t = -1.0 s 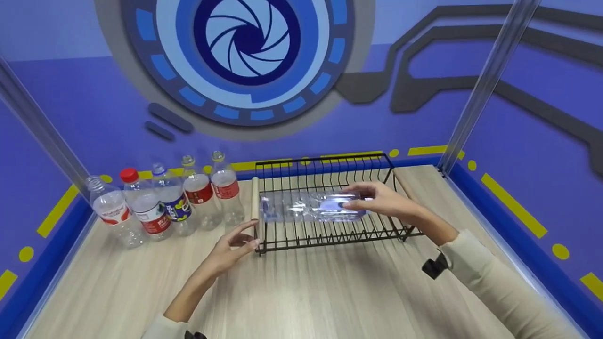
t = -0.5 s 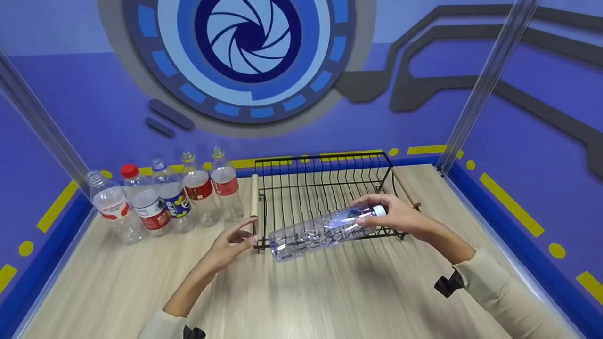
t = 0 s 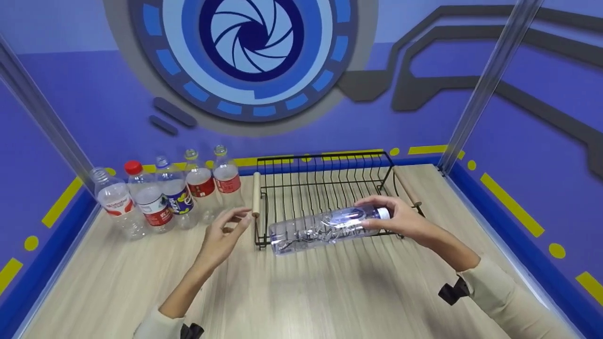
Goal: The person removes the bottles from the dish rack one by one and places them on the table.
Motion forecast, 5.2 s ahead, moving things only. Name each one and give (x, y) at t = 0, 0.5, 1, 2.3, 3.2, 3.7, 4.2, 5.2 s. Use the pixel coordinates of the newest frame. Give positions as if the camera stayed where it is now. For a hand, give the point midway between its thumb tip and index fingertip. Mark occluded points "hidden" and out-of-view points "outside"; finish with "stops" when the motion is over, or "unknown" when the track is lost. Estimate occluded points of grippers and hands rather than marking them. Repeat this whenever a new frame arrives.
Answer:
clear plastic bottle with white cap: (327, 229) (315, 234) (315, 240) (251, 201) (185, 186) (141, 197) (89, 218) (82, 228)
left hand: (257, 219) (283, 241) (288, 249) (231, 223) (197, 216) (172, 220) (127, 234) (105, 243)
right hand: (361, 219) (354, 226) (353, 234) (411, 192) stops

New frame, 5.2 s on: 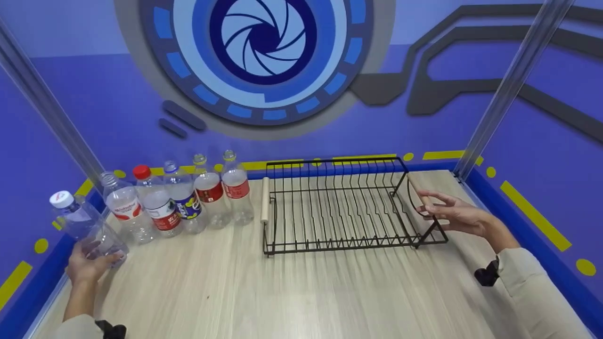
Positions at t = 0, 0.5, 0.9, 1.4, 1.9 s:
clear plastic bottle with white cap: (90, 232) (92, 222) (93, 223) (97, 220) (97, 219)

